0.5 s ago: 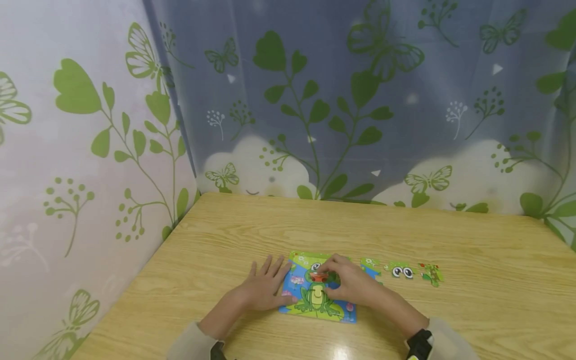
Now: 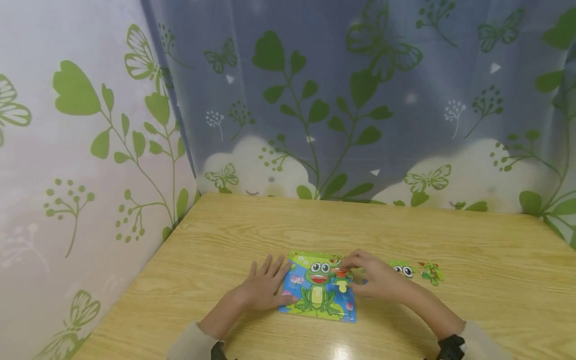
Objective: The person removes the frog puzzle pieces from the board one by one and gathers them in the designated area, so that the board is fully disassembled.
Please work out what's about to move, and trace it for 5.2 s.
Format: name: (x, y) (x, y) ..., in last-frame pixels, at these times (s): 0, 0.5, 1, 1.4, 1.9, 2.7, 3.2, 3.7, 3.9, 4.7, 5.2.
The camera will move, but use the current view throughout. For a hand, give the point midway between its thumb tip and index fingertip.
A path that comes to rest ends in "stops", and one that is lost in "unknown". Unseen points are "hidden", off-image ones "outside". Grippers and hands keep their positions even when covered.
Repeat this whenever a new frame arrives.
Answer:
frog mouth puzzle piece: (342, 279) (382, 280) (409, 288) (409, 296) (409, 296) (410, 296) hidden hidden hidden hidden hidden
blue and green pond edge puzzle piece: (344, 288) (344, 288) (344, 288) (344, 288) (344, 288) (344, 288) (344, 288) (343, 286) (343, 285) (342, 284) (363, 281)
right hand: (341, 272) (378, 273) (403, 282) (404, 289) (404, 291) (402, 290) (362, 277) (336, 278) (336, 278) (335, 278) (361, 273)

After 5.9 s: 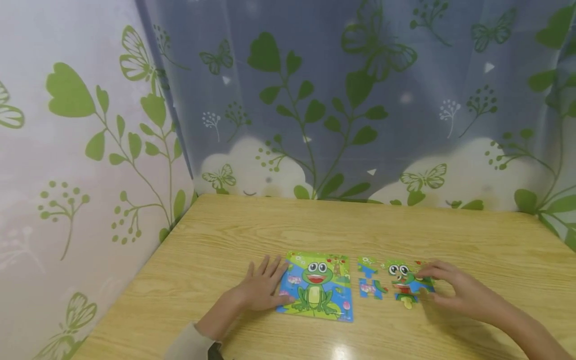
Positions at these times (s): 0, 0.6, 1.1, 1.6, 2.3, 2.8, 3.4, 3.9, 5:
blue and green pond edge puzzle piece: (420, 286) (436, 294) stops
blue corner puzzle piece with lotus bud and lily pad: (291, 305) (291, 305) (291, 305) (291, 305) (291, 305) (291, 305) (290, 299) (290, 297) (291, 293)
right hand: (413, 281) (430, 293) (430, 295) (429, 295) (406, 285) (344, 277) (301, 285) (296, 290) (299, 282)

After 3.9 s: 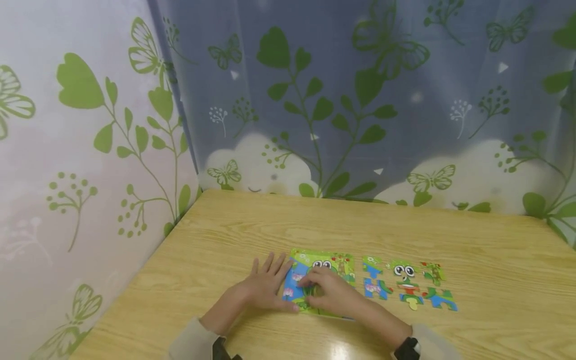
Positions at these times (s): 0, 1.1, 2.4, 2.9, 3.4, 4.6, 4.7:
blue corner puzzle piece with lotus bud and lily pad: (294, 295) (296, 291) (376, 307) (380, 319) (381, 320) stops
right hand: (301, 288) (304, 280) (373, 296) (377, 307) (379, 310) (328, 290) (323, 291)

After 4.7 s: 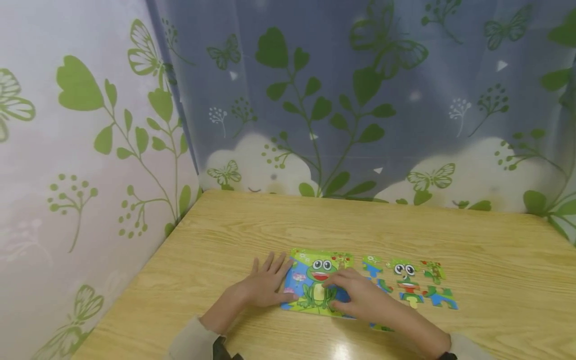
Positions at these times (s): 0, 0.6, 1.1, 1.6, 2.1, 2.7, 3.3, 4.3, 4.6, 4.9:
frog belly and legs puzzle piece: (319, 303) (319, 302) (320, 300) (328, 291) (369, 291) (406, 307) (416, 325) stops
right hand: (323, 290) (322, 289) (323, 288) (334, 282) (372, 283) (406, 296) (414, 314) stops

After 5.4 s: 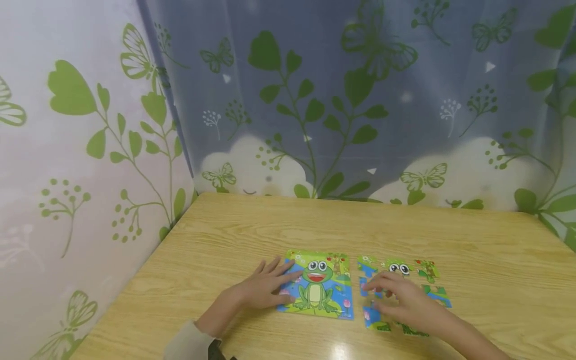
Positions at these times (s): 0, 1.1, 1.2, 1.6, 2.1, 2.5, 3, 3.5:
blue corner puzzle piece with frog foot and pink bud: (341, 308) (340, 303) (340, 302) (341, 300) (379, 297) (426, 307) (450, 324) (449, 327)
right hand: (365, 292) (333, 294) (333, 294) (335, 291) (375, 289) (417, 299) (441, 316) (440, 320)

